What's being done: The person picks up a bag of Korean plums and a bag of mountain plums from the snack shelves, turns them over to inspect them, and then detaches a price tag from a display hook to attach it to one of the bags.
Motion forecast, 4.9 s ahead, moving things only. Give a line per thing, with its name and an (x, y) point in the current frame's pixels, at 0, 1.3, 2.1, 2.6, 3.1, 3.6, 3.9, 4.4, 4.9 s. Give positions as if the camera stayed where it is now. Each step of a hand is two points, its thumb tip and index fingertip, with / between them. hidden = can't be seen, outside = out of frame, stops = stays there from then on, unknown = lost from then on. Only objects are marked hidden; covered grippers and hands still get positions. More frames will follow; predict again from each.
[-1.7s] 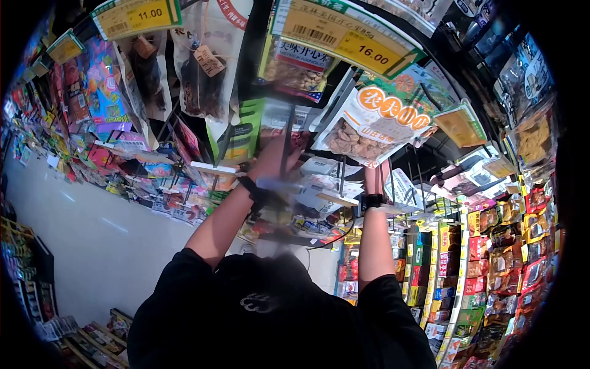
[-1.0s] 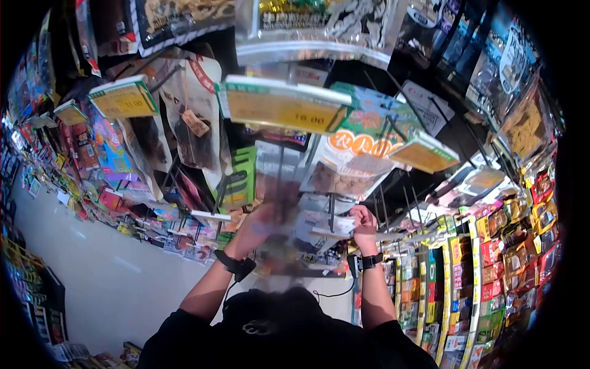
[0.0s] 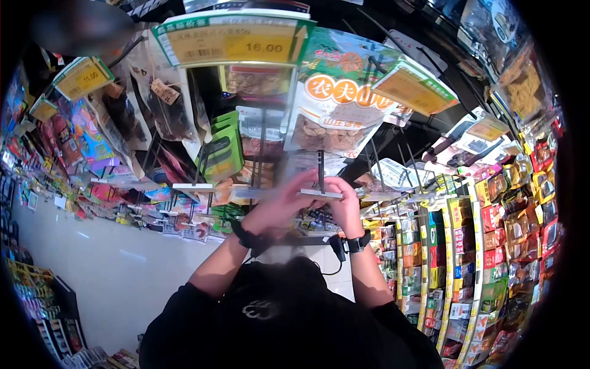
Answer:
yellow and green 6.00 price tag: (415, 89) (415, 89) (415, 89) (415, 89) (423, 99) (442, 82) (439, 71) (430, 69) (424, 78)
left hand: (311, 199)/(314, 170) (312, 162)/(313, 162) (295, 254)/(305, 242) (350, 153)/(351, 104) (395, 130)/(393, 62) (419, 75)/(435, 56) (413, 64)/(415, 43) (431, 76)/(425, 61) (419, 78)/(425, 58)
right hand: (325, 191)/(321, 178) (323, 164)/(320, 166) (381, 221)/(373, 220) (455, 129)/(445, 96) (453, 119)/(433, 119) (481, 102)/(473, 87) (457, 93)/(434, 82) (448, 88)/(433, 67) (441, 91)/(433, 70)

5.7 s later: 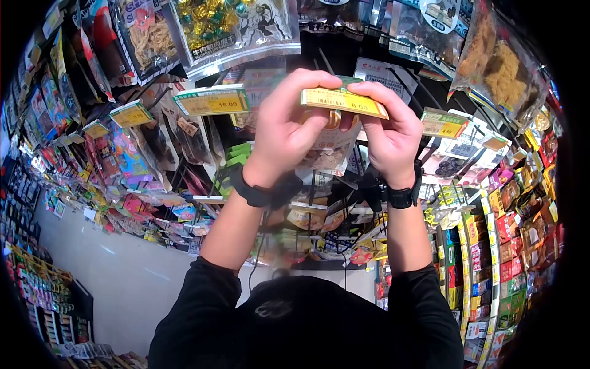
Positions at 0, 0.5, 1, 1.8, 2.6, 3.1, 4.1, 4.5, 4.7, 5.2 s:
yellow and green 6.00 price tag: (344, 102) (335, 82) (335, 67) (329, 67) (328, 65) (332, 66) (339, 73) (340, 57) (337, 53) (330, 44)
left hand: (325, 107)/(334, 81) (319, 83)/(325, 63) (323, 71)/(326, 59) (312, 71)/(317, 55) (307, 85)/(303, 51) (312, 64)/(309, 46) (323, 73)/(323, 48) (307, 76)/(313, 60) (304, 80)/(311, 71) (301, 83)/(309, 79)
right hand: (359, 110)/(351, 86) (360, 99)/(341, 75) (355, 69)/(342, 57) (344, 71)/(335, 54) (352, 90)/(359, 60) (355, 74)/(351, 62) (346, 85)/(340, 63) (350, 63)/(347, 51) (348, 57)/(345, 46) (340, 48)/(337, 42)

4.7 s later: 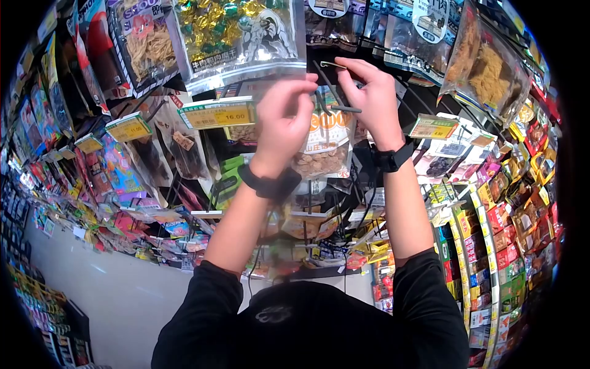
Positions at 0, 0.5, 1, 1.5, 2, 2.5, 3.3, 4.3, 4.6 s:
yellow and green 6.00 price tag: (333, 65) (325, 55) (321, 65) (318, 64) (317, 66) (322, 68) hidden (323, 65) (324, 69)
left hand: (304, 92)/(311, 83) (301, 95)/(309, 91) (302, 99)/(308, 94) (300, 101)/(305, 98) (301, 110)/(306, 106) (293, 127)/(299, 120) (269, 157)/(277, 151) (279, 166)/(284, 164) (279, 167)/(285, 164)
right hand: (344, 68)/(341, 58) (335, 60)/(331, 54) (329, 59)/(320, 53) (328, 62)/(317, 53) (328, 63)/(315, 56) (335, 65)/(320, 52) (326, 57)/(318, 53) (323, 61)/(319, 59) (323, 60)/(319, 60)

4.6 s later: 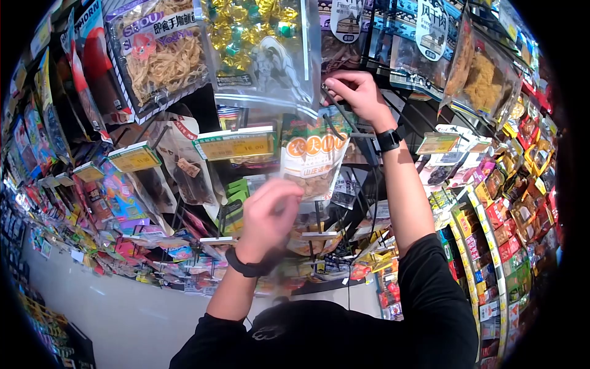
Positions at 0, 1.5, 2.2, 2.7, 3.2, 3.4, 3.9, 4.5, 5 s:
left hand: (292, 191)/(299, 189) (409, 357)/(425, 346) outside (363, 367)/(361, 364) outside outside outside unknown
right hand: (327, 81)/(322, 81) (458, 290)/(456, 281) outside outside outside unknown

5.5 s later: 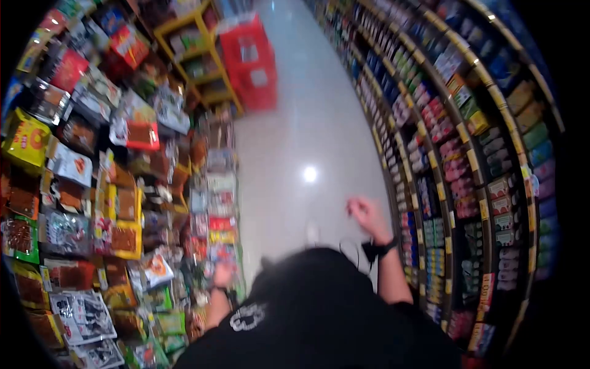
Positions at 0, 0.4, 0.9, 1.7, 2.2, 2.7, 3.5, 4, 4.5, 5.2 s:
white bag of Korean plums: (245, 20) (245, 20) (245, 20) (245, 20) (245, 20) (245, 20) (255, 19) (257, 12) (258, 20) (301, 49)
left hand: (232, 261)/(232, 262) (156, 122)/(160, 114) (127, 0)/outside outside outside outside (258, 15)/(255, 14) (261, 7)/(255, 7) (272, 14)/(271, 17) (320, 41)/(317, 46)
right hand: (353, 201)/(348, 197) outside outside outside outside outside (263, 14)/(261, 18) (267, 8)/(263, 10) (266, 9)/(262, 11) (304, 30)/(302, 35)

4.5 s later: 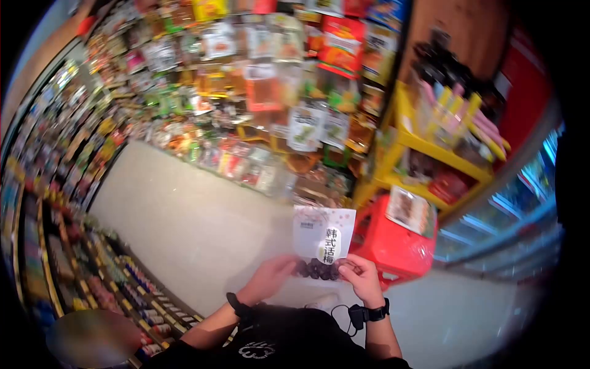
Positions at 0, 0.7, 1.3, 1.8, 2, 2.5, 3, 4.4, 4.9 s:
white bag of Korean plums: (322, 243) (192, 246) (152, 198) (112, 212) (102, 209) (98, 181) (89, 155) (85, 138) (81, 130)
left hand: (293, 262)/(299, 261) (178, 268)/(181, 264) (145, 215)/(147, 212) (117, 214)/(116, 213) (104, 210)/(103, 208) (93, 188)/(93, 186) (85, 159)/(85, 158) (82, 141)/(83, 142) (79, 132)/(79, 133)
right hand: (339, 267)/(336, 257) (199, 265)/(198, 258) (158, 200)/(158, 199) (121, 195)/(120, 197) (108, 192)/(106, 194) (98, 176)/(100, 178) (91, 150)/(93, 151) (86, 134)/(87, 135) (82, 127)/(82, 127)

